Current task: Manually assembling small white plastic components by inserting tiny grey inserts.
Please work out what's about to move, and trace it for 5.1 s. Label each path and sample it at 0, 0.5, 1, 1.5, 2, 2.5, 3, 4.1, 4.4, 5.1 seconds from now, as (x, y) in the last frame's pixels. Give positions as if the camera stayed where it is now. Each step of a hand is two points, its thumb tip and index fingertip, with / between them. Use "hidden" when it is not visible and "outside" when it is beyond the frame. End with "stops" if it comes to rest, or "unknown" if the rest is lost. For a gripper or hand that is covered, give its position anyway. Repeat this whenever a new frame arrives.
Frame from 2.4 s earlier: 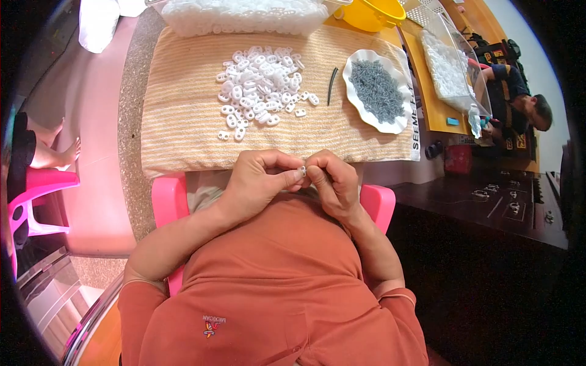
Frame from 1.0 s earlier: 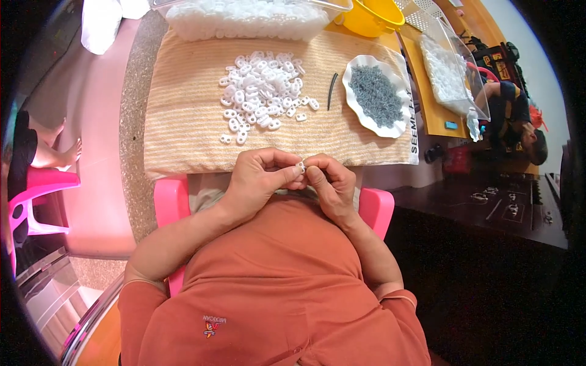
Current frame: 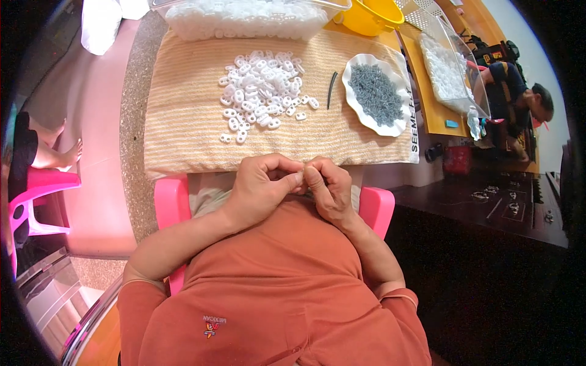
left hand: (300, 176)/(303, 170) (298, 170)/(302, 165) (297, 169)/(300, 165) (296, 167)/(299, 162) (296, 168)/(299, 163) (296, 166)/(298, 161) (292, 162)/(294, 157) (293, 166)/(295, 161) (290, 162)/(292, 157) (290, 160)/(292, 155)
right hand: (308, 168)/(305, 176) (311, 167)/(302, 168) (308, 170)/(302, 166) (308, 172)/(302, 165) (309, 170)/(302, 167) (307, 168)/(300, 166) (359, 133)/(358, 123) (306, 122)/(312, 119) (309, 125)/(312, 121) (323, 110)/(324, 98)

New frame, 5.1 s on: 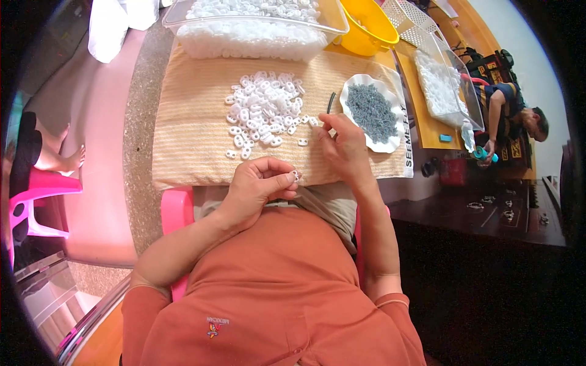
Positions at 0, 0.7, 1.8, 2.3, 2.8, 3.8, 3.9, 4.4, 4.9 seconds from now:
white two-hole plastic cover piece: (314, 122) (312, 126) (315, 145) (306, 153) (304, 156) (304, 163) stops
left hand: (290, 176)/(292, 171) (291, 178)/(293, 173) (291, 177)/(294, 162) (294, 180)/(299, 159) (293, 177)/(299, 163) (284, 167)/(288, 162) stops
right hand: (321, 128)/(323, 118) (315, 132)/(319, 126) (314, 152)/(311, 138) (307, 161)/(301, 145) (304, 164)/(299, 149) (307, 172)/(300, 155) stops

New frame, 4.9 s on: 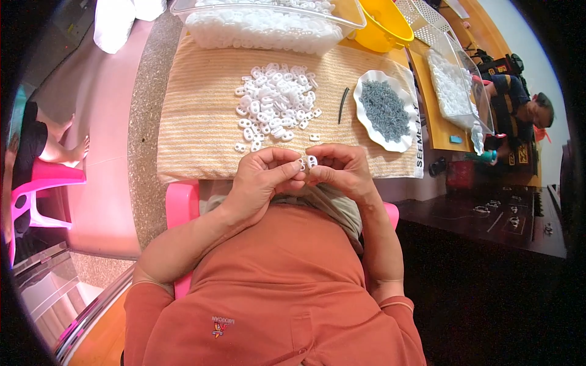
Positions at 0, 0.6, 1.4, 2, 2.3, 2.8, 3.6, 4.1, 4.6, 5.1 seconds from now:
small white plastic base piece: (302, 165) (304, 166) (305, 169) (308, 175) (309, 176) (309, 180) (307, 175) (313, 176) hidden hidden
white two-hole plastic cover piece: (312, 162) (309, 164) (312, 166) (315, 172) (314, 175) (313, 180) (310, 175) (315, 176) hidden hidden
left hand: (294, 162)/(297, 157) (295, 163)/(298, 159) (298, 166)/(300, 161) (300, 173)/(301, 172) (301, 175)/(301, 174) (303, 179)/(301, 179) (299, 172)/(300, 173) (302, 174)/(302, 177) (302, 169)/(304, 170) (302, 171)/(305, 172)
right hand: (314, 170)/(308, 151) (312, 173)/(304, 155) (313, 175)/(306, 157) (317, 184)/(308, 165) (314, 187)/(307, 167) (312, 191)/(307, 172) (307, 188)/(305, 168) (310, 187)/(309, 175) (398, 74)/(397, 72) (393, 38)/(392, 37)

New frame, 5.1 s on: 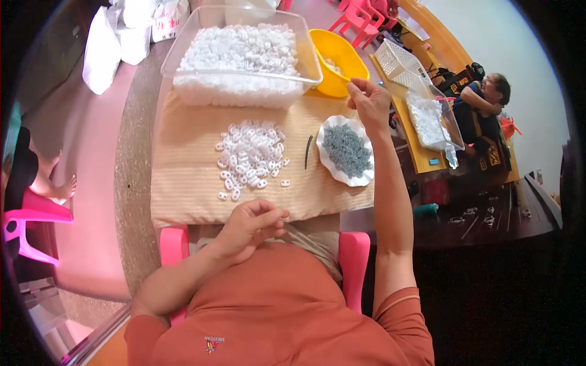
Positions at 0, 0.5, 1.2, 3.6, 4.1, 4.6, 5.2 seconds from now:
small white plastic base piece: (285, 183) (285, 183) hidden hidden (283, 217) (284, 217) hidden
right hand: (351, 85)/(350, 83) (296, 182)/(295, 173) (282, 214)/(284, 211) (347, 168)/(352, 168) (348, 165)/(353, 168) (346, 170)/(347, 166) (344, 167)/(347, 168)

